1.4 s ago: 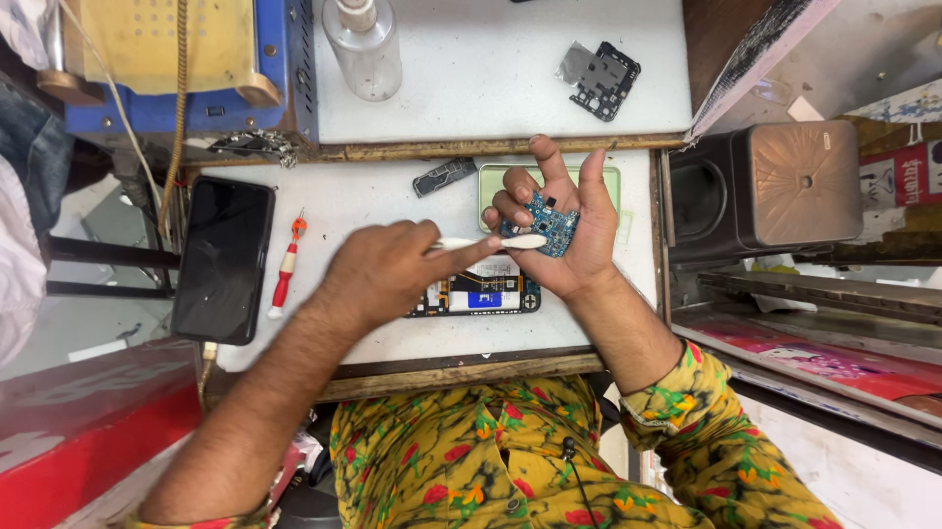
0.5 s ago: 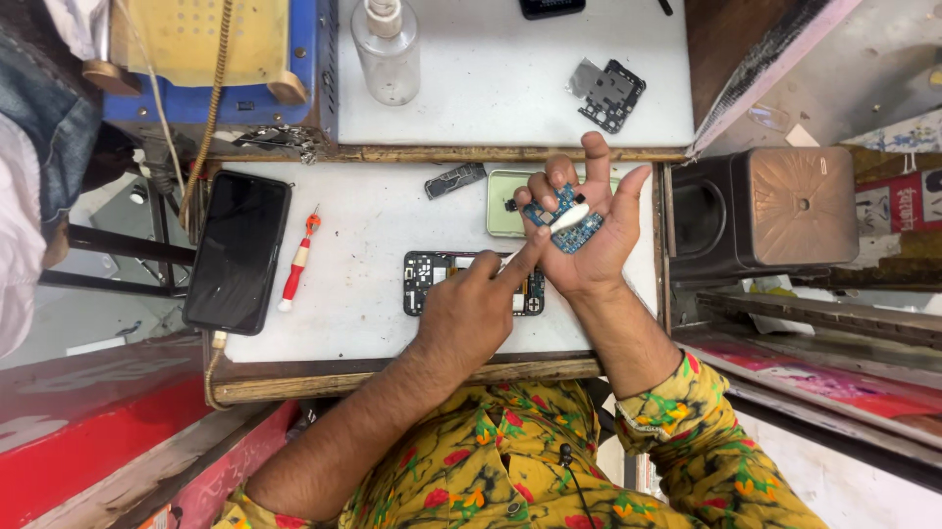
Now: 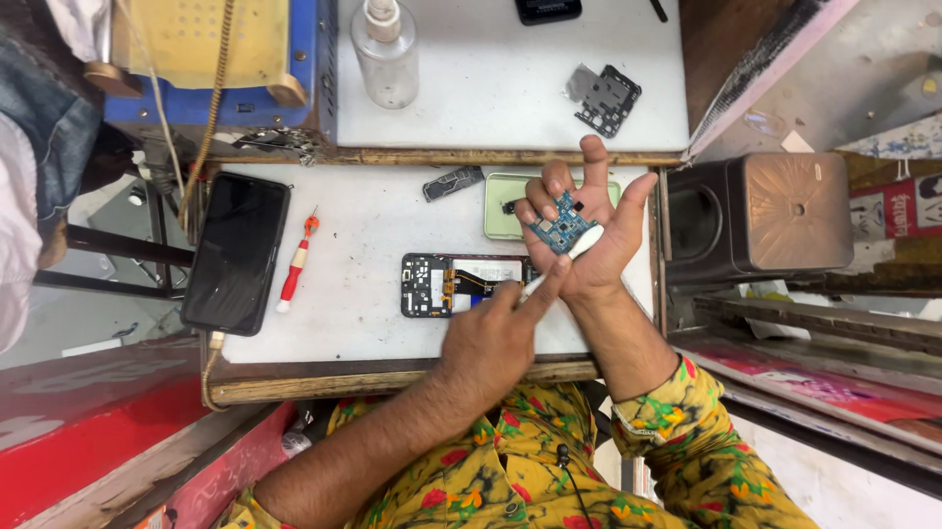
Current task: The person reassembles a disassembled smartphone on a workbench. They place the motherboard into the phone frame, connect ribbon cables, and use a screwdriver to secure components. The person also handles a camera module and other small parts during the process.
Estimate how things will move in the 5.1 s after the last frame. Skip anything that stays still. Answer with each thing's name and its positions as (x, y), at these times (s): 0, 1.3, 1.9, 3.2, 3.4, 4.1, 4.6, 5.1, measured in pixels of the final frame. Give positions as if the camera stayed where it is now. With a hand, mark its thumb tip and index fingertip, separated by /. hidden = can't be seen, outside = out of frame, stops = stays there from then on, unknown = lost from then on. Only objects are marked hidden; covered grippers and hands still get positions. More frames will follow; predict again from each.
blue phone motherboard: (564, 223) (534, 225) (548, 235) (549, 236) (549, 236) (539, 238) (539, 235) (509, 248)
white toothbrush: (577, 248) (372, 251) (372, 251) (550, 249) (557, 255) (515, 288) (358, 233) (350, 257)
left hand: (522, 310)/(565, 256) (519, 258)/(518, 233) (487, 256)/(488, 244) (501, 308)/(536, 259) (506, 318)/(542, 263) (503, 321)/(538, 270) (352, 255)/(341, 226) (508, 283)/(499, 246)
right hand: (657, 174)/(589, 148) (608, 186)/(548, 145) (622, 175)/(558, 159) (638, 175)/(563, 153) (642, 175)/(566, 151) (628, 176)/(552, 154) (623, 175)/(550, 159) (563, 217)/(525, 182)

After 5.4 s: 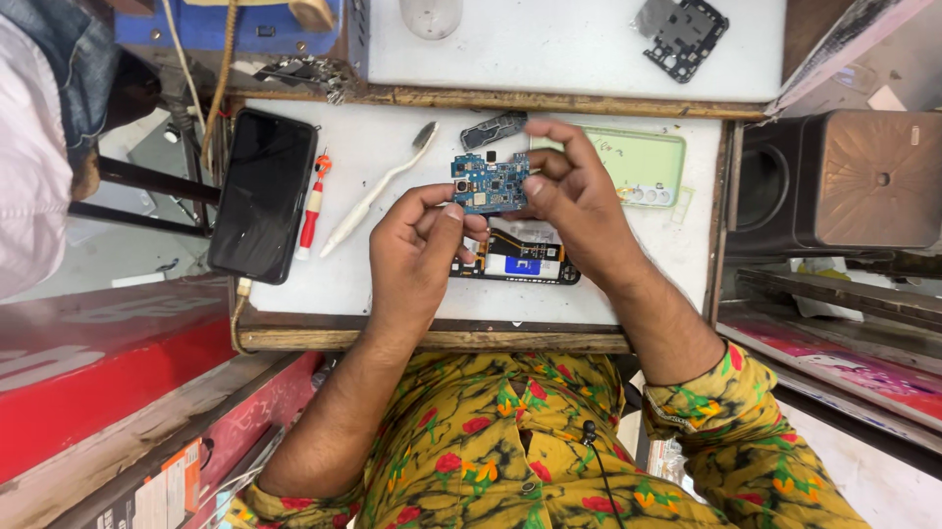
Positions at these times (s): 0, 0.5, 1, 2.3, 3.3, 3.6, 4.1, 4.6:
blue phone motherboard: (492, 184) (478, 212) (465, 224) (428, 234) (462, 211) stops
open phone frame with battery: (508, 256) (508, 256) (508, 256) (493, 240) stops
left hand: (456, 210)/(462, 192) (456, 217)/(453, 198) (434, 233)/(430, 215) (398, 253)/(399, 235) (434, 218)/(431, 212) stops
right hand: (530, 183)/(529, 128) (508, 215)/(501, 184) (490, 234)/(493, 211) (498, 284)/(500, 206) (494, 276)/(503, 225) (515, 261)/(524, 218) (516, 261)/(519, 224) (513, 262)/(516, 230)

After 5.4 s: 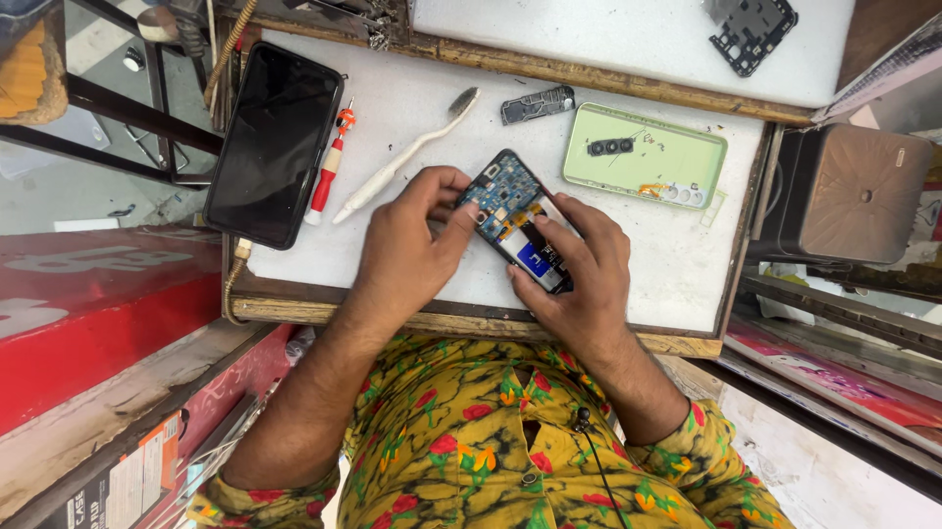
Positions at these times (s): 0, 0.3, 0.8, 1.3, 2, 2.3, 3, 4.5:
blue phone motherboard: (502, 188) (525, 176) (547, 177) (562, 188) stops
open phone frame with battery: (523, 222) (531, 220) (510, 198) (519, 207) (519, 209) (518, 207) (522, 210) (517, 204)
left hand: (474, 208)/(466, 184) (495, 195)/(495, 148) (528, 243)/(511, 144) (522, 269)/(529, 199) (522, 271)/(532, 204) (519, 259)/(532, 205) (523, 274)/(539, 204) (525, 294)/(541, 222)
right hand: (516, 270)/(539, 220) (534, 260)/(596, 183) (559, 200)/(557, 193) (558, 202)/(547, 196) (557, 205)/(546, 193) (559, 205)/(547, 191) (562, 204)/(550, 187) (560, 206)/(546, 196)

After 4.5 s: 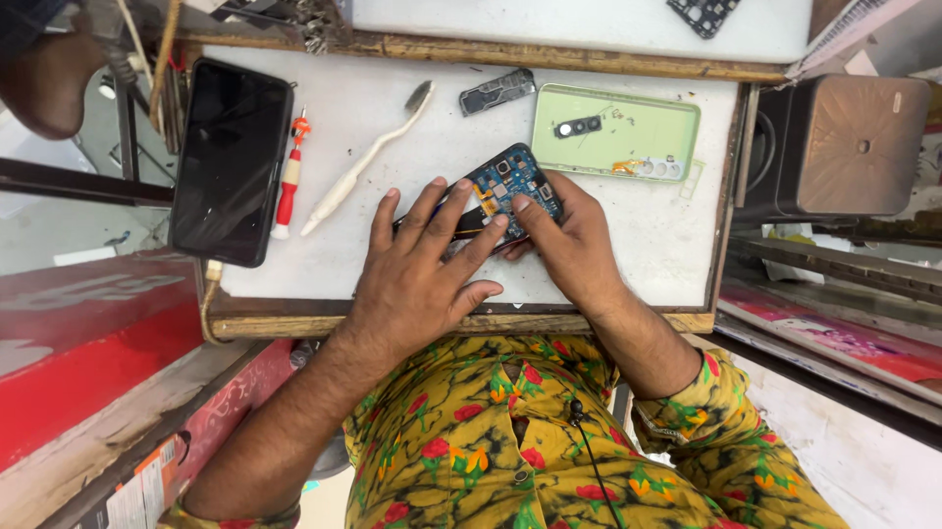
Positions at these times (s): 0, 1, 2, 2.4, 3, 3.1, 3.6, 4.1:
blue phone motherboard: (520, 185) (520, 190) (518, 192) (519, 192) (519, 191) (519, 188) (521, 203) (531, 229)
open phone frame with battery: (478, 204) (485, 210) (484, 212) (481, 211) (477, 209) (479, 207) (480, 219) (482, 229)
left hand: (496, 295)/(501, 221) (490, 251)/(485, 195) (489, 263)/(483, 196) (488, 271)/(483, 200) (501, 265)/(484, 194) (502, 264)/(484, 193) (485, 274)/(498, 197) (482, 281)/(505, 219)
right hand: (522, 202)/(510, 192) (520, 202)/(509, 196) (519, 206)/(509, 196) (518, 206)/(510, 198) (515, 206)/(509, 194) (516, 204)/(509, 190) (555, 186)/(524, 188) (600, 217)/(586, 210)

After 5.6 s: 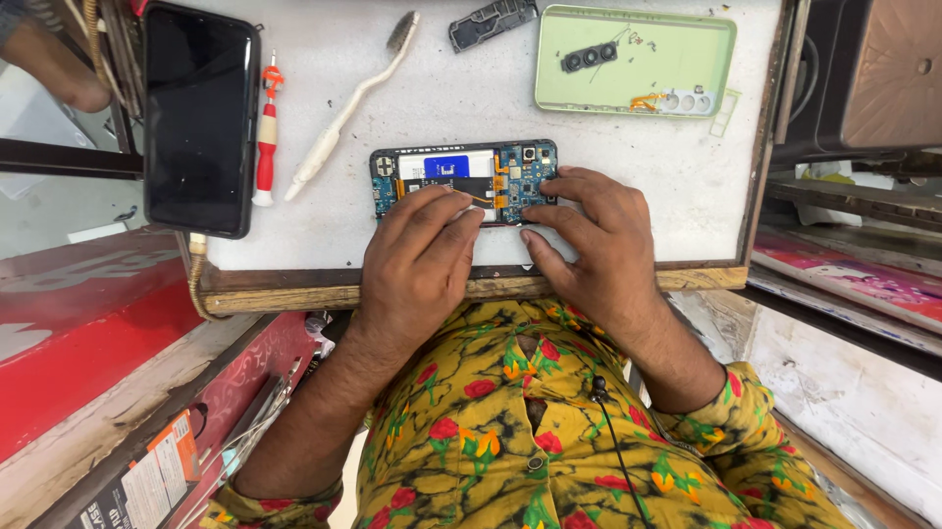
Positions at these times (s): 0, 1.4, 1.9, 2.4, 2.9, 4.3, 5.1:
left hand: (471, 231)/(475, 210) (487, 255)/(495, 218) (485, 260)/(493, 223) (488, 258)/(498, 220) (285, 166)/(236, 120) (255, 150)/(140, 57) (404, 244)/(392, 227)
right hand: (531, 238)/(532, 215) (520, 217)/(532, 206) (522, 217)/(534, 204) (519, 218)/(533, 205) (524, 218)/(535, 202) stops

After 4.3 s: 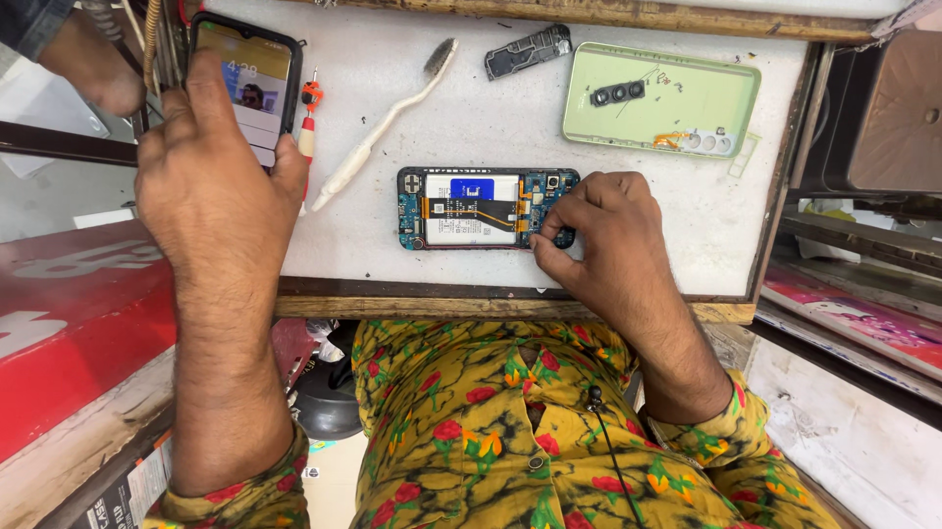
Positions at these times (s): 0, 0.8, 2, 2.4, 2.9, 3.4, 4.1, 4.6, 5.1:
left hand: (295, 154)/(203, 59) (432, 255)/(423, 238) (467, 275)/(479, 236) (495, 273)/(513, 242) (501, 275)/(515, 242) stops
right hand: (540, 245)/(556, 234) (548, 244)/(558, 228) (552, 248)/(553, 235) (548, 244)/(546, 230) (547, 234)/(541, 208) (540, 229)/(538, 203) (543, 234)/(538, 193) stops

